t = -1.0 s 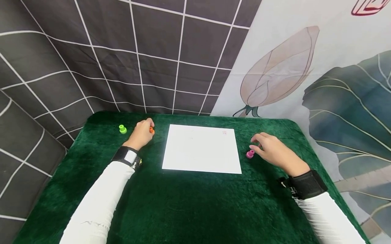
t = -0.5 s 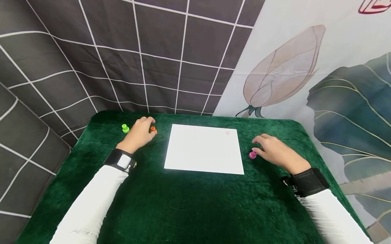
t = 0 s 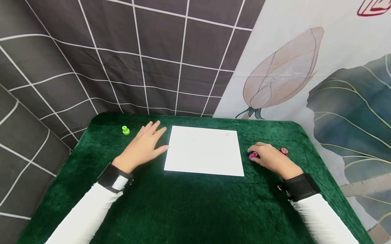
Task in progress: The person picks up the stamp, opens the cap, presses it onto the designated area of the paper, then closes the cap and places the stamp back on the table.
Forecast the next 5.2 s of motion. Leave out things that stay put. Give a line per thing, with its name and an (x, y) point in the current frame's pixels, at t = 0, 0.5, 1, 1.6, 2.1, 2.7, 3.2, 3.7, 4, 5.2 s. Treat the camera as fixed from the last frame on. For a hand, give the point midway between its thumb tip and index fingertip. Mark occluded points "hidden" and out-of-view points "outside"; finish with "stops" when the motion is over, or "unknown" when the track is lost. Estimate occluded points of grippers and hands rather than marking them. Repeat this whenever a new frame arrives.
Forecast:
pink stamp: (253, 156) (252, 157) (245, 149) (228, 138) (221, 137) (218, 140) (223, 136) (222, 134) (220, 131) (212, 138)
pink stamp cap: hidden hidden (241, 150) (222, 138) (213, 136) (210, 140) (193, 132) (185, 129) (182, 128) (178, 127)
left hand: (168, 138) (176, 152) (182, 148) (203, 140) (217, 139) (214, 141) (198, 133) (189, 129) (187, 129) (182, 128)
right hand: (252, 156) (254, 158) (247, 151) (231, 140) (224, 139) (220, 141) (226, 137) (224, 134) (222, 131) (213, 140)

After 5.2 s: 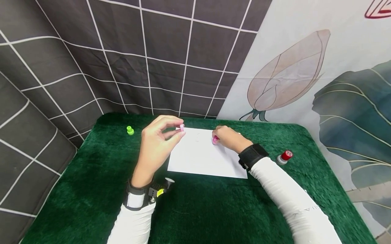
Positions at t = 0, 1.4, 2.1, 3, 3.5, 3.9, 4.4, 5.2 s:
pink stamp: (216, 140) (215, 141) (221, 127) (218, 136) (217, 138) (217, 138) (213, 140) (207, 140)
pink stamp cap: (182, 127) (184, 127) (186, 128) (202, 135) (209, 138) (209, 138) (206, 140) (202, 141)
left hand: (186, 128) (188, 128) (191, 129) (206, 136) (212, 140) (214, 140) (215, 141) (209, 140)
right hand: (217, 141) (216, 142) (221, 130) (222, 138) (220, 139) (219, 140) stops

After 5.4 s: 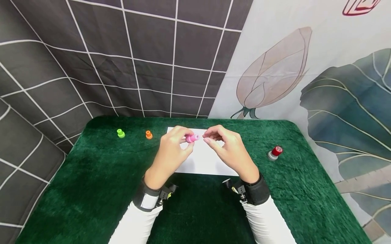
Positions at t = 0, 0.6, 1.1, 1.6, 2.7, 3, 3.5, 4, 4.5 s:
pink stamp: (193, 138) (178, 140) (144, 143) (121, 148) (113, 154) stops
red and gray stamp: (276, 152) (276, 152) (276, 152) (276, 152) (276, 152) (273, 153) (275, 151) (269, 144) (251, 133)
gray stamp cap: (271, 157) (271, 157) (271, 157) (271, 157) (271, 157) (272, 157) (271, 156) (261, 148) (241, 134)
left hand: (195, 139) (181, 140) (149, 144) (124, 149) (117, 151) (125, 147) (145, 150) (161, 148) (176, 138)
right hand: (207, 138) (212, 137) (222, 139) (241, 132) (269, 143) (274, 149) (276, 153) (272, 146) (256, 134)

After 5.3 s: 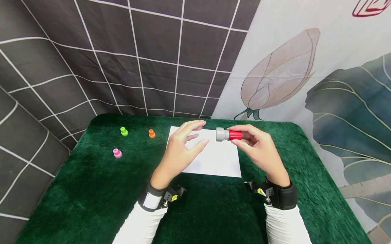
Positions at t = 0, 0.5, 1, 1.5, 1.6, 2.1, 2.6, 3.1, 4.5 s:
red and gray stamp: (232, 135) (221, 137) (220, 139) (220, 140) (221, 140) (221, 139) (220, 139) (220, 139) hidden
gray stamp cap: (220, 134) (210, 136) (208, 139) (208, 140) (208, 139) (209, 138) (209, 138) (208, 139) hidden
left hand: (209, 133) (213, 138) stops
right hand: (235, 136) (225, 140) stops

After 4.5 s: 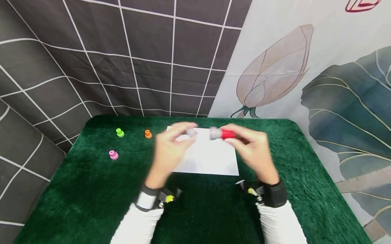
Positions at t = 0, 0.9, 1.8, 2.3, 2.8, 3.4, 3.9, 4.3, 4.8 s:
red and gray stamp: hidden (233, 132) (230, 133) (226, 136) (224, 139) stops
gray stamp cap: hidden (172, 127) (166, 133) (165, 133) (165, 134) (167, 135) (168, 136) (169, 136) (172, 137)

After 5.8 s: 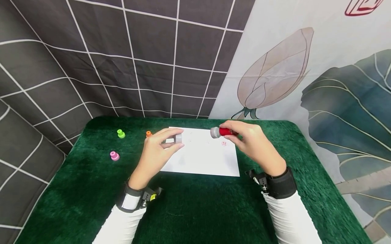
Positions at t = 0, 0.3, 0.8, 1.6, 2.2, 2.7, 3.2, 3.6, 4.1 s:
red and gray stamp: (222, 132) (217, 135) (211, 140) (206, 142) (204, 143) (202, 145) (202, 144) (198, 145) (173, 139)
gray stamp cap: (178, 138) (184, 140) (187, 142) (190, 144) (192, 145) (192, 146) (191, 147) (188, 150) (167, 144)
left hand: (186, 138) (191, 141) (194, 143) (197, 145) (199, 146) (200, 146) (199, 146) (198, 148) (176, 141)
right hand: (226, 133) (221, 136) (217, 141) (212, 144) (208, 146) (205, 146) (206, 145) (200, 146) (207, 145)

